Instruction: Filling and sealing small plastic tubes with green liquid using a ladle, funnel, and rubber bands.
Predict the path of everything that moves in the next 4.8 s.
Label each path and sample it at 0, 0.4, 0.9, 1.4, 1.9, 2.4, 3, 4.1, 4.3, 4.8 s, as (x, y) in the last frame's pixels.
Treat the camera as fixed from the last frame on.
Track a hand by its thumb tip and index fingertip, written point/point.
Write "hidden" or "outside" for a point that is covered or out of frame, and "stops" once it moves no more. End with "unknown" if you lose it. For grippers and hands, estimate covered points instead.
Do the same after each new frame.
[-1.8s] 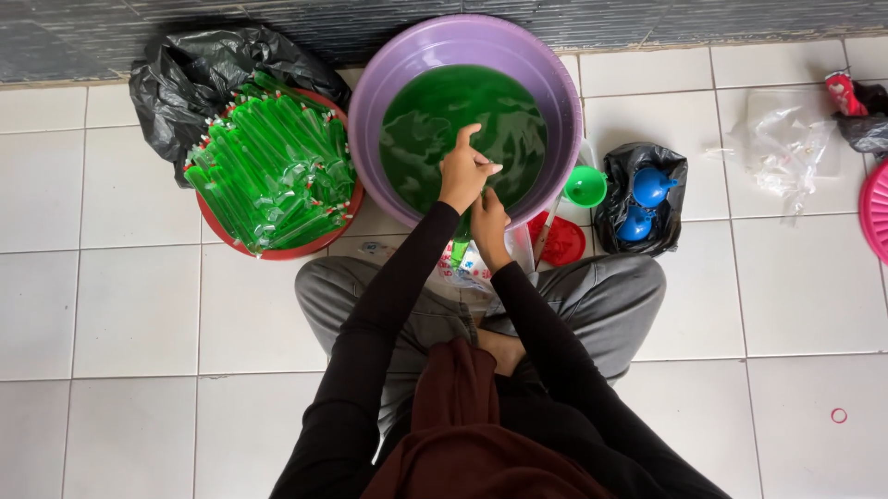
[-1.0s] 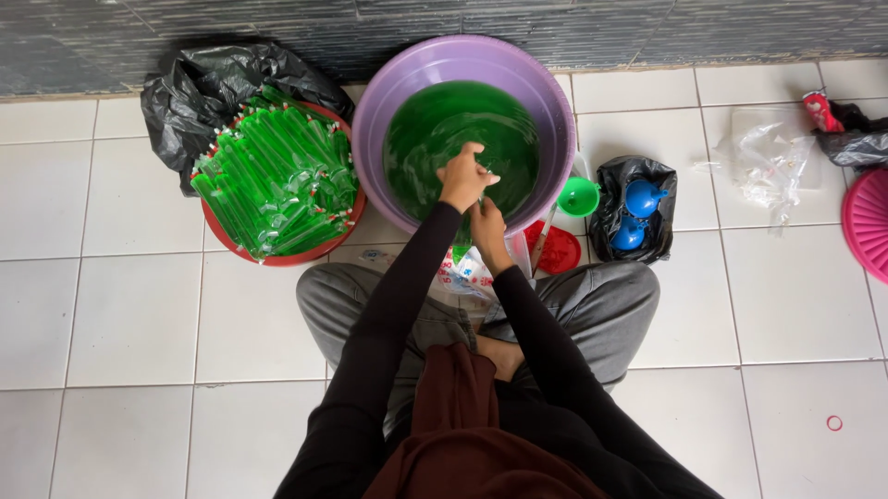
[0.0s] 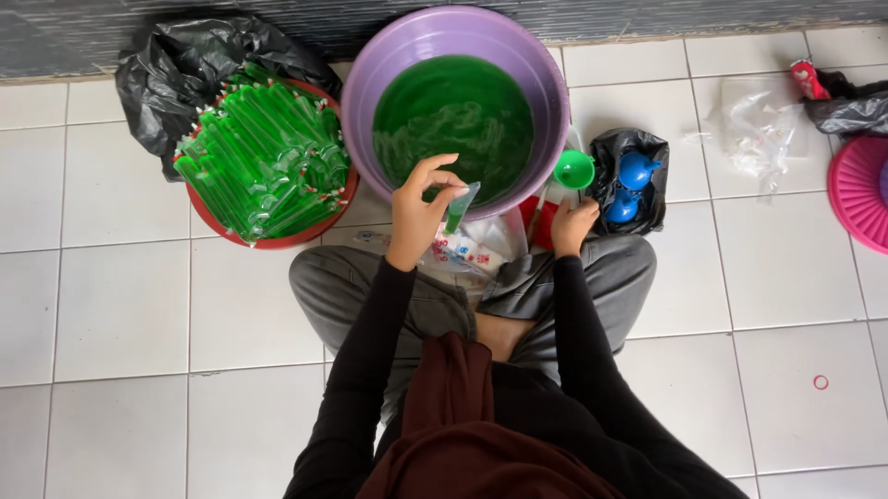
clear plastic tube of green liquid: (459, 208) (459, 213) (458, 213) (459, 214) (462, 211) (467, 217) (462, 221) (484, 229) (476, 228) (458, 226)
green plastic funnel: (573, 171) (588, 162) (507, 172) (509, 172) (503, 173) (495, 175) (491, 179) (475, 188) (452, 189) (442, 194)
metal ladle with wooden handle: (538, 211) (538, 211) hidden hidden hidden hidden hidden (573, 204) (594, 187) (507, 160)
left hand: (466, 188)/(458, 157) (464, 196)/(453, 166) (471, 193)/(463, 164) (471, 193)/(463, 163) (471, 192)/(463, 166) (478, 193)/(470, 178) (473, 188)/(462, 173) (470, 208)/(466, 189) (451, 192)/(443, 181) (442, 191)/(436, 183)
right hand: (564, 197)/(584, 197) (595, 180)/(598, 167) (532, 178)/(521, 154) (534, 170)/(523, 148) (536, 170)/(520, 144) (529, 163)/(506, 136) (517, 165)/(495, 141) (548, 224)/(558, 226) (578, 214)/(581, 213) (514, 178)/(516, 185)

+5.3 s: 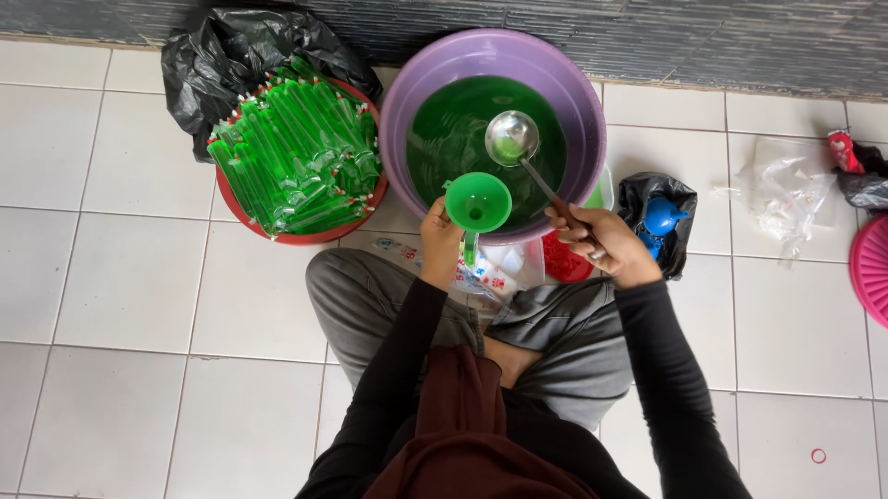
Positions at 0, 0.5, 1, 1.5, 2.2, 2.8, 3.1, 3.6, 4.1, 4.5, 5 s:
clear plastic tube of green liquid: (470, 248) (467, 242) (471, 237) (474, 238) (485, 243) (497, 246) (493, 244) (503, 256) (487, 257) (476, 257) hidden
green plastic funnel: (477, 204) (477, 185) (491, 177) (493, 182) (509, 199) (525, 214) (526, 211) (526, 210) (485, 202) (471, 206) (484, 209)
metal ladle with wooden handle: (544, 187) (557, 196) (559, 201) (580, 193) (604, 223) hidden hidden hidden hidden hidden (562, 233)
left hand: (473, 205)/(464, 196) (467, 195)/(459, 186) (474, 189)/(469, 173) (479, 191)/(475, 175) (495, 201)/(493, 189) (505, 207)/(501, 206) (502, 214)/(499, 204) (515, 237)/(500, 253) (516, 229)/(521, 237) (477, 238)/(485, 239) (480, 233)/(493, 219)
right hand: (568, 195)/(561, 215) (603, 235)/(573, 248) (603, 257)/(571, 246) (599, 230)/(578, 232) (595, 246)/(597, 244) (507, 233)/(529, 228) (505, 238)/(517, 236) (514, 238)/(523, 229) (545, 212)/(525, 169) (488, 227)/(496, 203) (578, 203)/(579, 194)

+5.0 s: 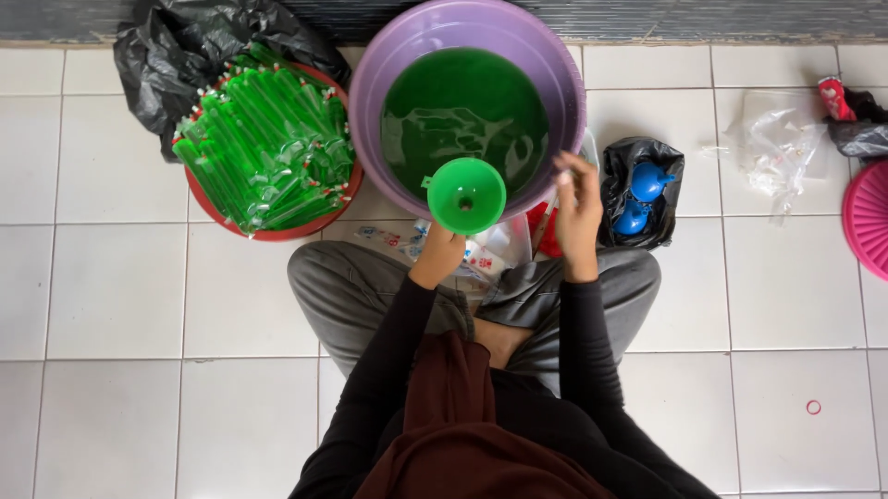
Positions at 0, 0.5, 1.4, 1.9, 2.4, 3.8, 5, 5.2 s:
clear plastic tube of green liquid: hidden hidden hidden (456, 217) (444, 226) hidden (497, 227) (504, 240)
green plastic funnel: (466, 195) (454, 220) (442, 206) (447, 170) (443, 155) (514, 216) (597, 179) (597, 179)
metal ladle with wooden handle: (547, 215) (575, 205) (530, 170) (535, 168) (565, 157) hidden hidden (565, 225)
left hand: (464, 221)/(476, 205) (466, 239)/(477, 223) (450, 227)/(461, 229) (454, 193)/(464, 194) (454, 181)/(467, 184) (491, 235)/(505, 225) (540, 224)/(542, 216) (524, 213)/(533, 208)
right hand: (561, 183)/(562, 173) (565, 221)/(570, 223) (560, 172)/(547, 196) (593, 194)/(569, 207) (608, 222)/(586, 207) (554, 210)/(551, 191) (535, 221)/(535, 204) (513, 215)/(507, 203)

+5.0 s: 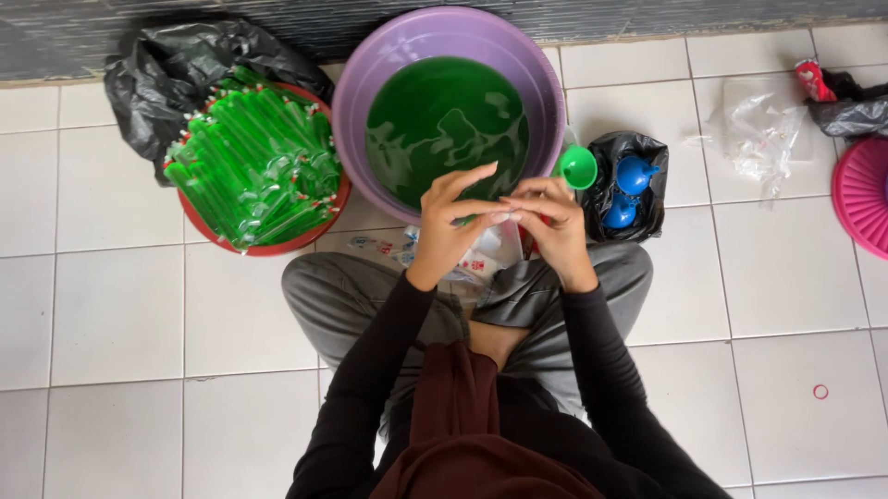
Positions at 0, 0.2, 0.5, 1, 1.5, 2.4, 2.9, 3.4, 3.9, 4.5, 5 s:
clear plastic tube of green liquid: (468, 222) (472, 233) (441, 247) (476, 237) (497, 247) (471, 264) (454, 258) (459, 264) (463, 213) (543, 272) (589, 346)
red rubber band: hidden hidden hidden hidden hidden (492, 242) (473, 237) (480, 222) (522, 196) (590, 187) (546, 213)
left hand: (508, 215)/(508, 208) (487, 204)/(495, 199) (463, 226)/(468, 191) (489, 221)/(481, 226) (512, 237)/(505, 254) (485, 252)/(481, 263) (474, 243)/(471, 250) (474, 241)/(474, 240) (488, 186)/(483, 203) (555, 200)/(557, 227) (595, 319)/(570, 329)
right hand: (506, 214)/(505, 197) (480, 208)/(474, 197) (447, 207)/(448, 202) (493, 200)/(487, 193) (546, 232)/(547, 224) (496, 243)/(496, 239) (481, 237)/(481, 234) (516, 226)/(516, 228) (636, 216)/(619, 237) (691, 175)/(668, 206) (572, 223)/(561, 237)

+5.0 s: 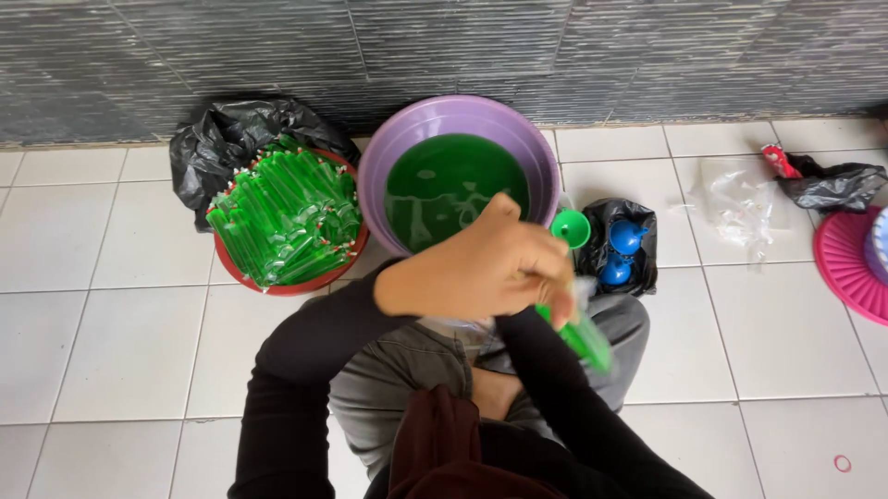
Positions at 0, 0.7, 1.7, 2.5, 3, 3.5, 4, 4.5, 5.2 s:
clear plastic tube of green liquid: (580, 333) (477, 332) hidden (440, 293) (425, 204) (434, 223) (445, 244) (460, 242) (448, 232)
red rubber band: (544, 232) (507, 262) hidden (452, 275) (466, 205) (463, 214) (459, 220) (460, 216) (458, 207)
left hand: (583, 307)/(563, 321) (514, 268)/(501, 288) (479, 271)/(480, 294) (434, 255)/(449, 263) (429, 186)/(446, 190) (463, 196)/(469, 195) (452, 215)/(456, 206) (462, 220)/(460, 218) (441, 206)/(456, 213)
right hand: (571, 258)/(561, 272) (538, 277)/(513, 294) (464, 316)/(471, 302) (487, 289)/(476, 304) (500, 210)/(488, 193) (461, 215)/(459, 209) (465, 224)/(465, 219) (466, 217)/(458, 210) (481, 206)/(468, 180)

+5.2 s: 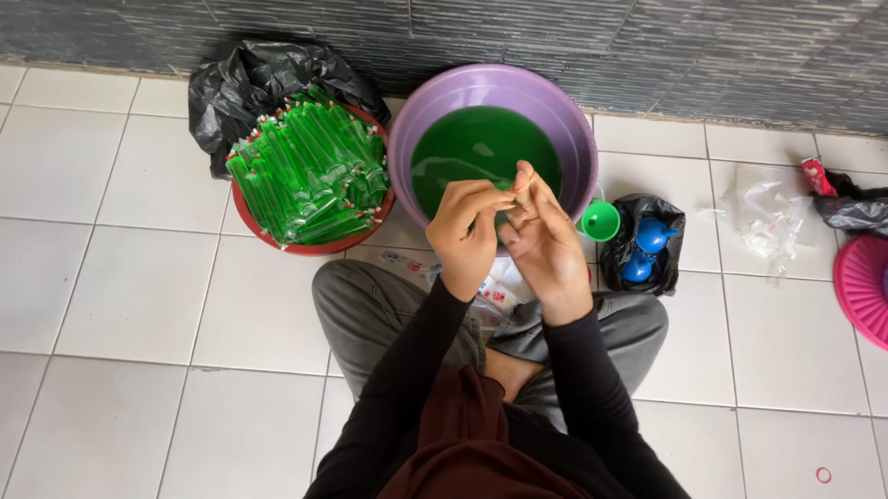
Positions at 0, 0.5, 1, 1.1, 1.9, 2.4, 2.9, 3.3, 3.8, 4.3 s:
clear plastic tube of green liquid: (499, 218) (494, 223) (489, 229) (487, 233) (339, 208) (305, 194) stops
red rubber band: (515, 193) (532, 208) (512, 210) (506, 213) (300, 192) (299, 161) stops
left hand: (501, 190)/(517, 200) (515, 206)/(537, 216) (500, 216)/(476, 193) (499, 217)/(477, 196) (297, 214)/(289, 204) (309, 229)/(308, 211) (338, 242)/(332, 222) (467, 277)/(472, 263) (480, 288)/(481, 275) (511, 264)/(510, 263)
right hand: (537, 194)/(524, 164) (531, 195)/(524, 180) (507, 210)/(514, 205) (507, 209)/(518, 209) (358, 231)/(356, 211) (331, 220)/(329, 204) (414, 267)/(413, 259) (521, 293)/(518, 282) (517, 279)/(523, 271) (510, 324)/(502, 318)

